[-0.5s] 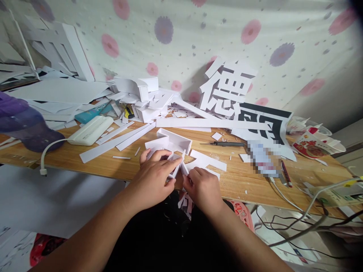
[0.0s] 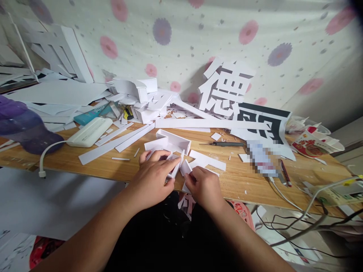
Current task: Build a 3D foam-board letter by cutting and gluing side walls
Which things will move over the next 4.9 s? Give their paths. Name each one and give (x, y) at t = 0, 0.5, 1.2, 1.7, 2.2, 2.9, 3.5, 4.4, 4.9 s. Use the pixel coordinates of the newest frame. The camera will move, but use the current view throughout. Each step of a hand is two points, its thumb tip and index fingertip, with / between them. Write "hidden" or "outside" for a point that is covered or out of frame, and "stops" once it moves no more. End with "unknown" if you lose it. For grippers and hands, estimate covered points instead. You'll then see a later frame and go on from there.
small white foam-board rectangle: (185, 168) (185, 167) (184, 168) (185, 169) (184, 169) (184, 167) (183, 164) (146, 183) hidden
left hand: (169, 176)/(182, 159) (170, 175)/(183, 160) (169, 176)/(185, 159) (170, 176)/(186, 158) (170, 173)/(185, 157) (169, 173)/(183, 157) (169, 172)/(181, 157) (144, 182)/(143, 176) (156, 164)/(152, 144)
right hand: (189, 173)/(192, 181) (188, 173)/(190, 176) (190, 172)/(190, 175) (190, 174)/(191, 179) (188, 174)/(190, 178) (186, 173)/(190, 176) (185, 169)/(189, 173) (209, 180)/(204, 175) (220, 147)/(217, 141)

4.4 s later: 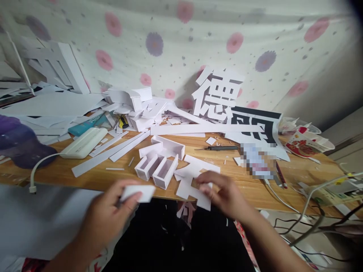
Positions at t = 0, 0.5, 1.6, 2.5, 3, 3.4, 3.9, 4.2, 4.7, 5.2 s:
partly walled white foam-board character: (178, 168) (178, 168) (185, 176) stops
small white foam-board rectangle: (139, 193) hidden (121, 166) stops
black utility knife: (222, 148) (217, 149) (204, 169) stops
left hand: (137, 192)/(137, 187) (149, 173)/(144, 154) (171, 180)/(174, 162) stops
right hand: (202, 186)/(197, 182) (215, 152)/(211, 145) (197, 176)/(200, 169) (195, 176)/(197, 169) (193, 177)/(198, 169) (193, 176)/(198, 168) (193, 176)/(198, 167) (198, 179)/(200, 171) (195, 175)/(198, 167) (197, 175)/(200, 169)

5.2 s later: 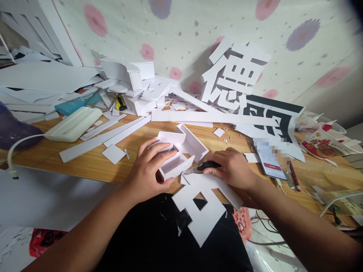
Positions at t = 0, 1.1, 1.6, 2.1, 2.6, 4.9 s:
partly walled white foam-board character: (188, 174) (194, 174) stops
black utility knife: (210, 164) (220, 170) (218, 169) (214, 172) (215, 174) hidden
left hand: (170, 173)/(177, 154) (174, 167)/(185, 149) (174, 167)/(184, 151) (175, 167)/(185, 151) (174, 167)/(185, 151) (183, 175)/(186, 173)
right hand: (203, 172)/(206, 164) (223, 173)/(216, 168) (217, 172)/(218, 169) (216, 176)/(220, 177) (216, 177)/(217, 176) unknown

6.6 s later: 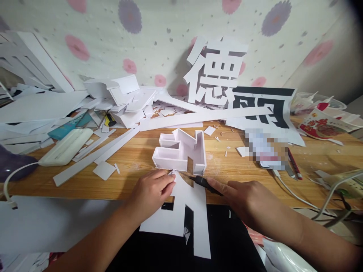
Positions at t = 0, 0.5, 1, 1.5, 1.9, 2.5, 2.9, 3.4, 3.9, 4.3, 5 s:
black utility knife: (209, 186) (216, 188) (217, 188) (216, 187) (216, 188) (216, 187) (206, 181) (205, 180) (204, 186) stops
left hand: (172, 180)/(176, 182) (171, 171)/(173, 176) (166, 170)/(166, 178) (163, 172)/(164, 179) (163, 171)/(165, 178) (167, 171)/(169, 176) (166, 185)/(173, 184) stops
right hand: (230, 195)/(208, 180) (238, 199)/(217, 182) (238, 200)/(218, 182) (236, 197)/(216, 180) (236, 199)/(217, 181) (235, 198)/(215, 181) (226, 191)/(203, 180) (232, 192)/(202, 183) (236, 203)/(201, 187) (229, 203)/(199, 189) (232, 203)/(197, 187)

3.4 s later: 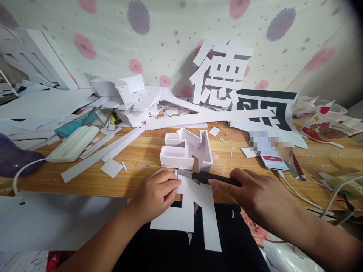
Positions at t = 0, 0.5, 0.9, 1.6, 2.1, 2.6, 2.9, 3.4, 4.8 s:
black utility knife: (213, 178) (212, 184) (211, 184) (211, 183) (211, 180) (210, 185) (209, 184) (208, 188) (210, 184)
right hand: (240, 191)/(211, 181) (243, 201)/(209, 185) (236, 201)/(207, 187) (240, 202)/(206, 185) (233, 196)/(207, 183) (234, 203)/(206, 182) (234, 203)/(205, 184) (235, 211)/(207, 186) (236, 205)/(207, 182)

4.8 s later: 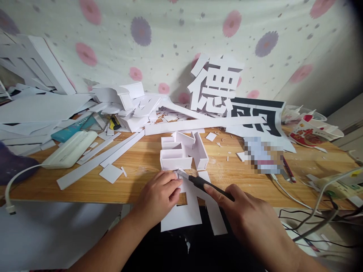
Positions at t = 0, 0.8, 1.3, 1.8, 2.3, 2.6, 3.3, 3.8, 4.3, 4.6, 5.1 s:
black utility knife: (209, 187) (211, 188) (210, 186) (209, 186) (228, 179) (235, 189) (226, 192) stops
left hand: (175, 185)/(183, 183) (175, 186)/(183, 183) (176, 185)/(183, 182) (176, 186)/(182, 184) (169, 173)/(174, 177) (171, 170)/(175, 173) (171, 165)/(175, 170) (171, 163)/(173, 167) (172, 164)/(176, 168) (175, 163)/(177, 168) (166, 165)/(166, 171)
right hand: (234, 208)/(206, 185) (234, 204)/(210, 186) (229, 200)/(208, 184) (232, 201)/(207, 186) (244, 195)/(231, 178) (250, 201)/(236, 187) (245, 201)/(228, 191) stops

